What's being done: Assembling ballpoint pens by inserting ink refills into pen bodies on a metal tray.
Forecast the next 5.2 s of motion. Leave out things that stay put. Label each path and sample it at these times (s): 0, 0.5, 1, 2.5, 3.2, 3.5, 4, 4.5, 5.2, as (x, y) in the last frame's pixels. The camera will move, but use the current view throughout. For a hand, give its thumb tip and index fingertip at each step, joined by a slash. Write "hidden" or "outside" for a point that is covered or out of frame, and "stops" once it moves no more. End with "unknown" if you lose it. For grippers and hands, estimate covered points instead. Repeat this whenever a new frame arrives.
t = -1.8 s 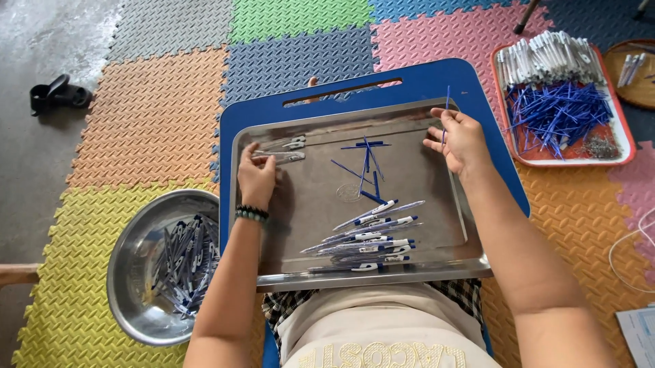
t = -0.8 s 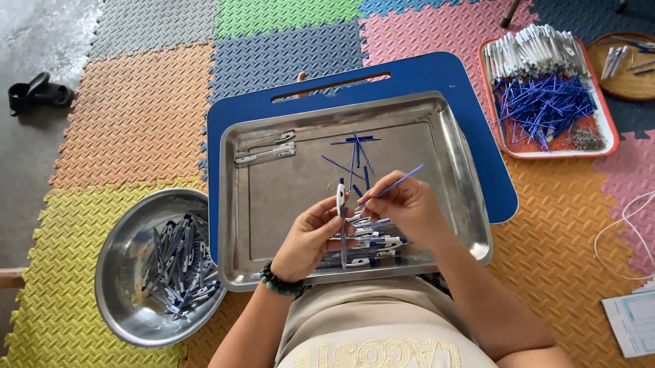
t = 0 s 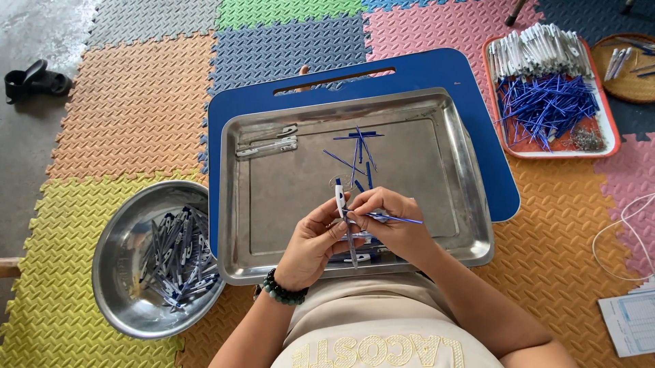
thin blue ink refill: (389, 217) (385, 222) (381, 241) hidden hidden hidden hidden (364, 183) (352, 197)
clear pen with white clip: (345, 221) (345, 220) (344, 220) (340, 226) (337, 232) (338, 232) (336, 233) (334, 242) (314, 235)
blue pen plunger: hidden hidden hidden hidden hidden hidden hidden (377, 168) (392, 184)
left hand: (345, 224)/(347, 196) (345, 225)/(341, 195) (345, 223)/(342, 195) (337, 228)/(340, 206) (337, 231)/(342, 210) (337, 232)/(343, 210) (336, 233)/(342, 212) (335, 241)/(342, 219) (317, 216)/(328, 213)
right hand: (354, 218)/(354, 216) (350, 222)/(354, 220) (348, 223)/(350, 224) (347, 180)/(344, 189) (352, 191)/(344, 195) (358, 187)/(346, 188) (351, 189)/(346, 194) (376, 159)/(370, 146) (365, 177)/(348, 182)

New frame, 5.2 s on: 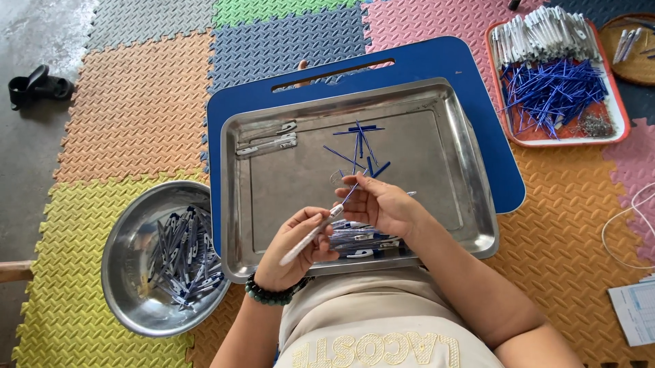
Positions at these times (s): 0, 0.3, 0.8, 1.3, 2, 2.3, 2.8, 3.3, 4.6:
thin blue ink refill: (350, 194) (349, 194) (351, 203) (421, 105) (423, 146) (349, 190) (389, 140) (378, 188) (368, 250)
clear pen with white clip: (312, 234) (302, 232) (300, 227) (257, 141) (264, 150) stops
clear pen with white clip: hidden hidden hidden hidden (355, 207) (349, 209) (356, 202) (333, 223) (340, 222)
left hand: (315, 215)/(326, 212) (308, 213)/(318, 215) (304, 209)/(314, 211) (245, 136)/(240, 130) (349, 203)/(349, 202) (351, 215)/(345, 211) (334, 206)/(335, 197) (317, 197)/(328, 183) (332, 209)/(333, 187)
right hand: (362, 174)/(346, 179) (366, 173)/(353, 181) (363, 176)/(353, 190) (434, 85)/(420, 87) (415, 141)/(408, 143) (363, 201)/(372, 200) (376, 146)/(369, 137) (357, 199)/(361, 192) (341, 230)/(340, 229)

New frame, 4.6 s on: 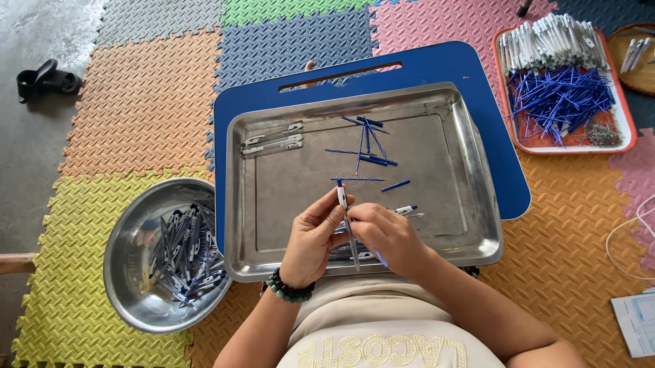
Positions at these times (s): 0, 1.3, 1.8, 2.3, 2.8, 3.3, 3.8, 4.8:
thin blue ink refill: (375, 250) hidden (371, 170) (452, 93) (451, 114) (449, 138) (447, 167) (389, 214)
clear pen with white clip: (347, 222) (335, 240) (328, 252) (280, 157) (275, 149) stops
clear pen with white clip: hidden hidden hidden hidden (348, 217) (363, 216) (369, 212) (347, 221)
left hand: (339, 209)/(340, 187) (328, 214)/(339, 202) (327, 221)/(340, 215) (256, 144)/(257, 138) (310, 154)/(302, 130) (379, 204)/(376, 195) (391, 209)/(392, 203) (345, 225)/(342, 192)
right hand: (348, 229)/(347, 228) (360, 181)/(350, 179) (363, 191)/(348, 192) (426, 109)/(414, 113) (374, 175)/(370, 178) (389, 183)/(388, 180) (422, 171)/(422, 167) (355, 221)/(358, 215)

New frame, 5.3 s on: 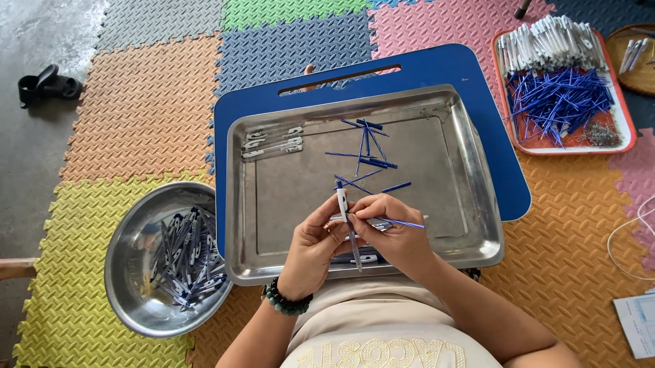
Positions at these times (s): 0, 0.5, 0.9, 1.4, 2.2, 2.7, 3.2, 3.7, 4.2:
thin blue ink refill: (389, 221) (394, 173) hidden hidden (359, 206) (371, 197) (380, 190) (394, 185) (393, 187)
clear pen with white clip: (347, 223) (344, 224) (353, 242) (350, 256) (335, 252) (307, 234) (291, 176) (261, 183) (262, 187)
blue pen plunger with refill: hidden hidden (357, 197) (383, 166) (379, 186) hidden hidden hidden hidden
left hand: (347, 226)/(341, 192) (343, 224)/(340, 193) (350, 237)/(353, 205) (348, 256)/(358, 226) (329, 237)/(338, 225) (315, 218)/(324, 219) (289, 199)/(294, 192) (283, 188)/(283, 189) (277, 185)/(278, 182)
right hand: (353, 223)/(357, 217) (361, 200)/(366, 169) (355, 191)/(351, 199) (396, 147)/(385, 147) (372, 186)/(352, 191) (373, 188)/(353, 191) (382, 185)/(361, 186) (395, 180)/(375, 181) (394, 179)/(375, 181)

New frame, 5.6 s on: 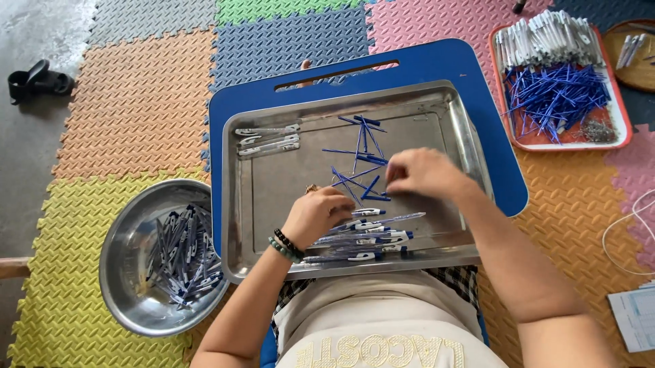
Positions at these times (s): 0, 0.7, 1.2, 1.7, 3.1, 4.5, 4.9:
thin blue ink refill: hidden (371, 165) (411, 134) hidden (383, 150) (394, 201) (395, 209)
clear pen with white clip: (350, 214) (327, 178) (307, 223) (308, 280) (334, 191) (352, 212) (355, 214)
rectangular steel tray: (355, 182) (355, 182) (355, 182) (363, 188) (362, 200) stops
left hand: (352, 213)/(351, 207) (325, 183)/(330, 174) (301, 238)/(312, 213) (310, 281)/(318, 268) (336, 189)/(339, 177) (349, 211)/(350, 194) (352, 213)/(353, 196)
right hand: (391, 187)/(394, 176) (379, 185)/(385, 178) (418, 161)/(419, 148) (461, 132)/(478, 110) (375, 153)/(364, 167) (360, 207)/(365, 199) (363, 211)/(367, 205)

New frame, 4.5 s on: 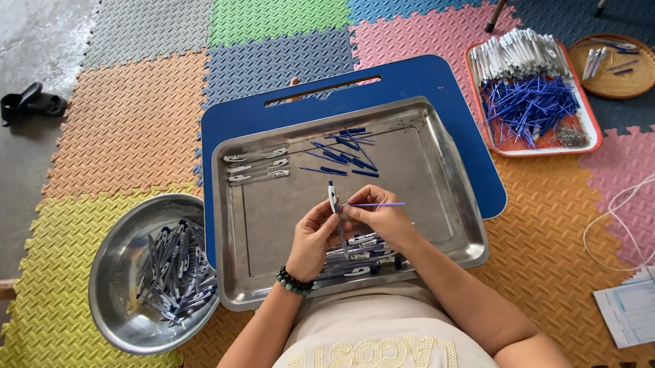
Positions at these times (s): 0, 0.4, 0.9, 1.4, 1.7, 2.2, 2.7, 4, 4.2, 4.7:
thin blue ink refill: (377, 204) (378, 212) (375, 214) (383, 191) (374, 172) (387, 121) (348, 153) (372, 194) (374, 184) (379, 173)
clear pen with white clip: (337, 217) (340, 218) (342, 219) (340, 221) (344, 229) (348, 235) (347, 235) (269, 196) (250, 168) (259, 163)
blue pen plunger with refill: hidden hidden hidden hidden (344, 191) (357, 156) hidden (352, 155) stops
left hand: (335, 216)/(336, 201) (338, 218)/(338, 202) (340, 221)/(338, 204) (338, 220)/(341, 205) (342, 223)/(345, 208) (346, 228)/(347, 206) (343, 229)/(340, 199) (267, 207)/(266, 191) (246, 176)/(251, 166) (247, 170)/(260, 157)
right hand: (344, 211)/(349, 204) (347, 215)/(351, 209) (344, 219)/(349, 213) (350, 203)/(351, 194) (340, 186)/(347, 194) (362, 123)/(355, 131) (347, 155)/(358, 155) (397, 220)/(386, 216) (401, 205)/(393, 202) (410, 178)/(404, 174)

